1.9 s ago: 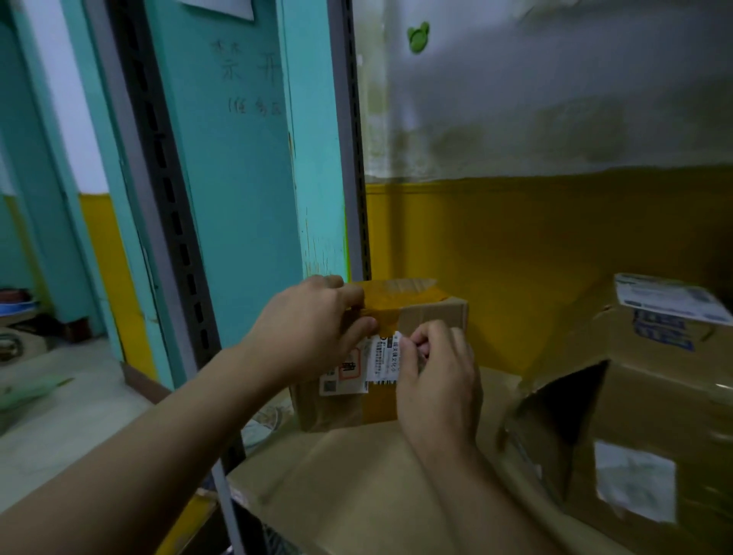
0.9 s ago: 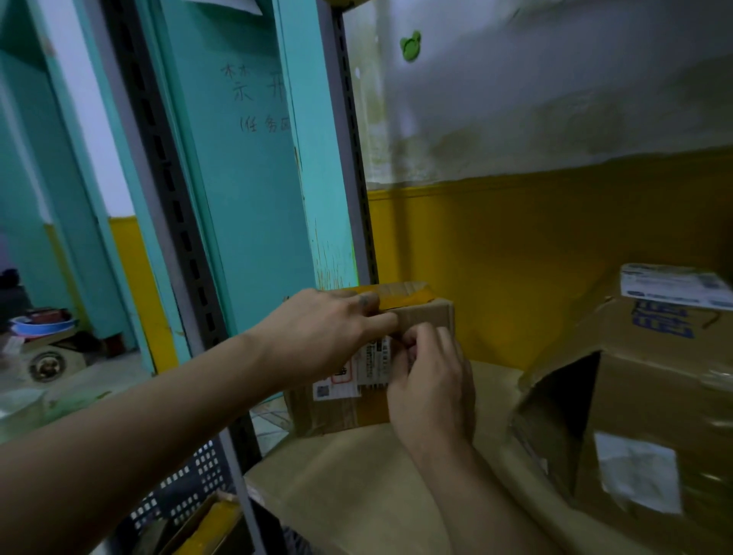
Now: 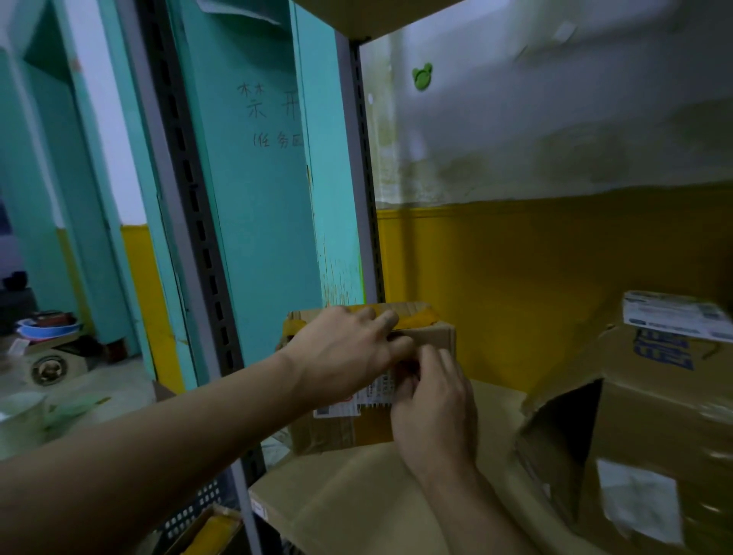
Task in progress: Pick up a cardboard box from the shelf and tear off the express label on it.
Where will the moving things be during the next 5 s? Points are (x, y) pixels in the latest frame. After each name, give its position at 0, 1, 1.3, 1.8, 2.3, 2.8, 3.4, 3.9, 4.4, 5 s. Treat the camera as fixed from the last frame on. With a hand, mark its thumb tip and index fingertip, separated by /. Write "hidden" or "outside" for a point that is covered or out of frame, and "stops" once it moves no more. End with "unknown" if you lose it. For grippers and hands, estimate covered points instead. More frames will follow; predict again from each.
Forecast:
left hand: (399, 347)/(417, 327) (371, 367)/(388, 350) (368, 365)/(382, 350) (361, 360)/(363, 334) (329, 364)/(317, 318) (340, 353)/(335, 345) (368, 355)/(333, 352) (387, 342)/(374, 323) (381, 348)/(369, 333) (365, 358)/(367, 331)
right hand: (402, 367)/(404, 365) (392, 365)/(395, 371) (392, 368)/(394, 375) (389, 366)/(395, 375) (404, 363)/(409, 373) (405, 371)/(411, 383) (403, 372)/(410, 384) (394, 374)/(397, 384) (387, 377)/(390, 388) (387, 377)/(386, 387)

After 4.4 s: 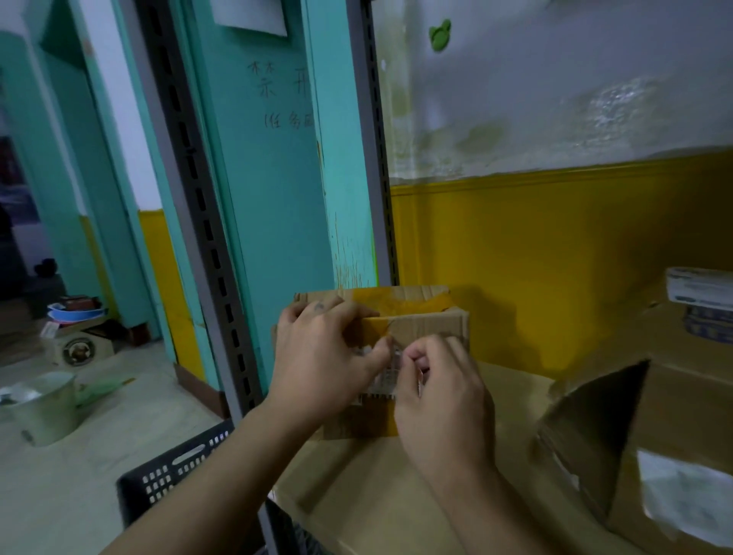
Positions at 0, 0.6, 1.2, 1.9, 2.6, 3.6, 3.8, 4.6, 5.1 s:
left hand: (393, 326)/(380, 311) (376, 337)/(379, 309) (390, 332)/(375, 328) (404, 325)/(387, 321) (394, 332)/(383, 317) (398, 331)/(390, 320) (394, 327)/(390, 318) (390, 328)/(379, 318) (397, 322)/(386, 320)
right hand: (400, 357)/(403, 368) (400, 356)/(399, 366) (400, 352)/(400, 361) (414, 357)/(408, 356) (413, 353)/(406, 353) (409, 351)/(406, 361) (409, 353)/(406, 361) (411, 352)/(404, 354) (413, 355)/(406, 360)

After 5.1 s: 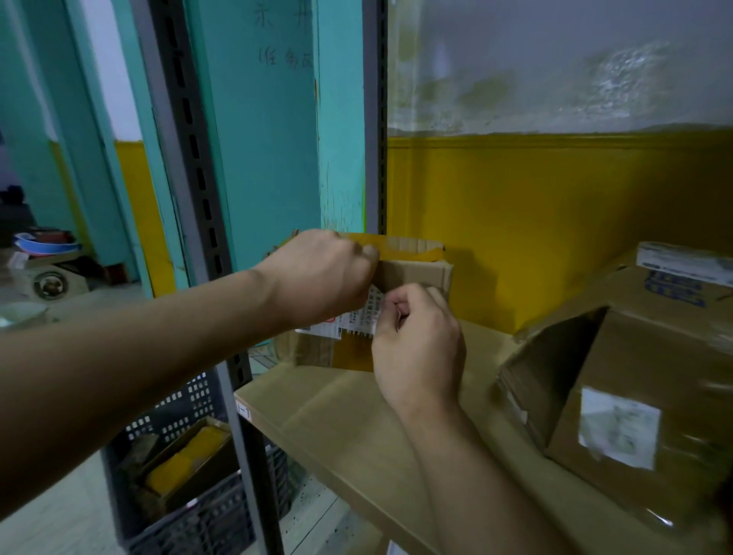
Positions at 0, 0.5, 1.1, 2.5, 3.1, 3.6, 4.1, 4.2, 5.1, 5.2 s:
small cardboard box with yellow tape: (359, 303) (358, 300) (358, 300) (357, 301) (359, 302) (357, 302) (359, 301) (361, 298) (367, 294) (370, 294)
white express shipping label: (355, 319) (355, 317) (357, 316) (360, 317) (360, 316) (355, 317) (352, 310) (355, 309) (363, 293) (367, 292)
left hand: (380, 267)/(369, 264) (376, 267)/(369, 264) (378, 276)/(372, 259) (368, 275)/(357, 271) (370, 281)/(367, 270) (365, 272)/(356, 270) (350, 263)/(366, 247) (335, 273)/(353, 249) (371, 254)/(373, 249) (374, 251)/(374, 249)
right hand: (391, 299)/(385, 303) (388, 301)/(383, 302) (392, 300)/(385, 300) (389, 299)/(382, 301) (392, 296)/(383, 297) (391, 296)/(384, 298) (394, 295)/(385, 297) (394, 295)/(386, 297) (408, 260)/(401, 260) (410, 260)/(404, 260)

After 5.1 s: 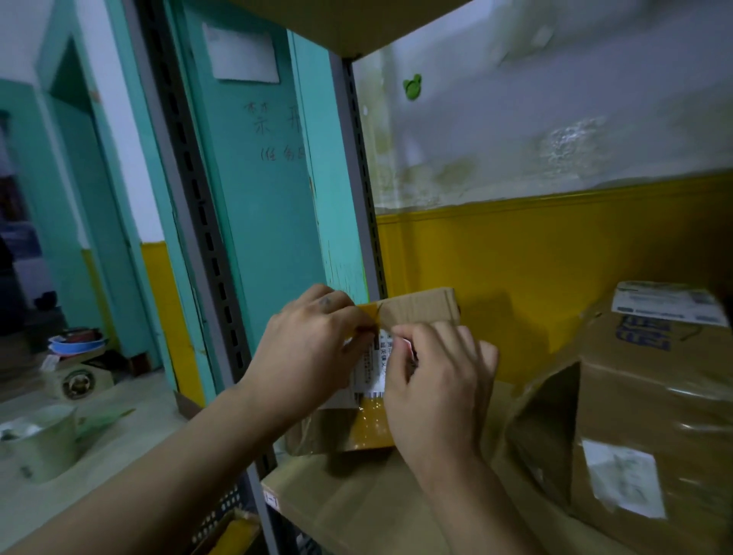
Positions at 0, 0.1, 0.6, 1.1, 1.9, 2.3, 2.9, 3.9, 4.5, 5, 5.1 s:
left hand: (370, 334)/(372, 328) (373, 331)/(374, 328) (379, 345)/(369, 334) (373, 342)/(363, 332) (378, 335)/(366, 345) (381, 342)/(363, 345) (382, 335)/(365, 336) (385, 331)/(380, 321) (383, 326)/(373, 323) (372, 335)/(364, 330) (368, 329)/(365, 329)
right hand: (403, 336)/(397, 336) (405, 336)/(400, 336) (396, 343)/(390, 339) (395, 343)/(388, 339) (396, 345)/(388, 340) (398, 347)/(388, 342) (396, 345)/(388, 341) (401, 347)/(393, 346) (399, 349)/(391, 350) (402, 347)/(396, 347) (403, 347)/(397, 347)

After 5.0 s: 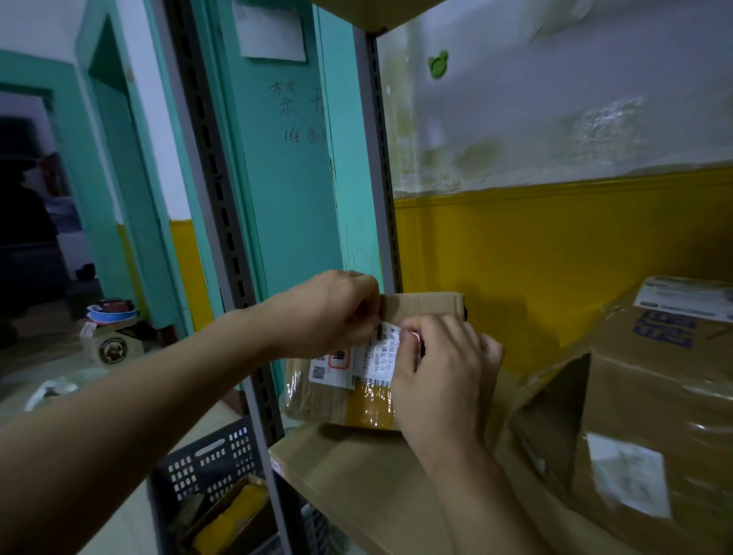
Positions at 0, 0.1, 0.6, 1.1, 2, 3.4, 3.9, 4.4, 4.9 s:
left hand: (380, 316)/(372, 311) (375, 310)/(373, 310) (388, 319)/(370, 305) (379, 305)/(367, 309) (364, 303)/(347, 317) (362, 326)/(357, 310) (362, 302)/(351, 307) (339, 371)/(335, 365) (392, 441)/(384, 385)
right hand: (408, 330)/(402, 329) (410, 329)/(403, 329) (407, 332)/(401, 332) (402, 332)/(396, 332) (396, 339)/(401, 337) (397, 338)/(404, 345) (397, 343)/(403, 350) (408, 338)/(412, 347) (404, 332)/(409, 340)

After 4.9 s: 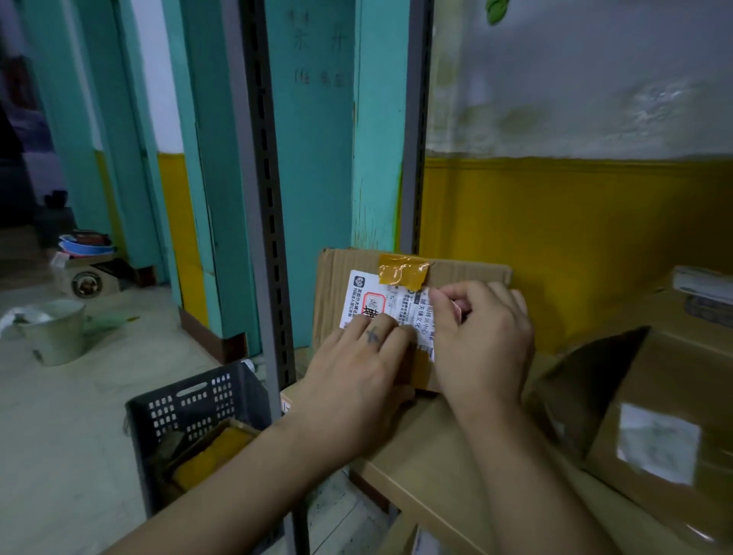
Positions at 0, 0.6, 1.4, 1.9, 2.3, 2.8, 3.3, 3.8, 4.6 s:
small cardboard box with yellow tape: (408, 320) (407, 313) (401, 306) (418, 309) (424, 306) (428, 302) (430, 303) (424, 304) (422, 309)
white express shipping label: (396, 312) (394, 307) (393, 305) (418, 315) stops
left hand: (412, 397)/(409, 342) (398, 373)/(365, 308) (389, 354)/(337, 261) (379, 344)/(331, 302) (390, 327)/(342, 292) (385, 333)/(354, 298) (383, 330)/(351, 299) stops
right hand: (438, 291)/(443, 300) (437, 290)/(440, 298) (431, 299)/(467, 295) (419, 343)/(518, 298) (411, 339)/(521, 301) (418, 343)/(517, 302) (418, 337)/(515, 309) (418, 344)/(512, 316) (412, 329)/(509, 319)

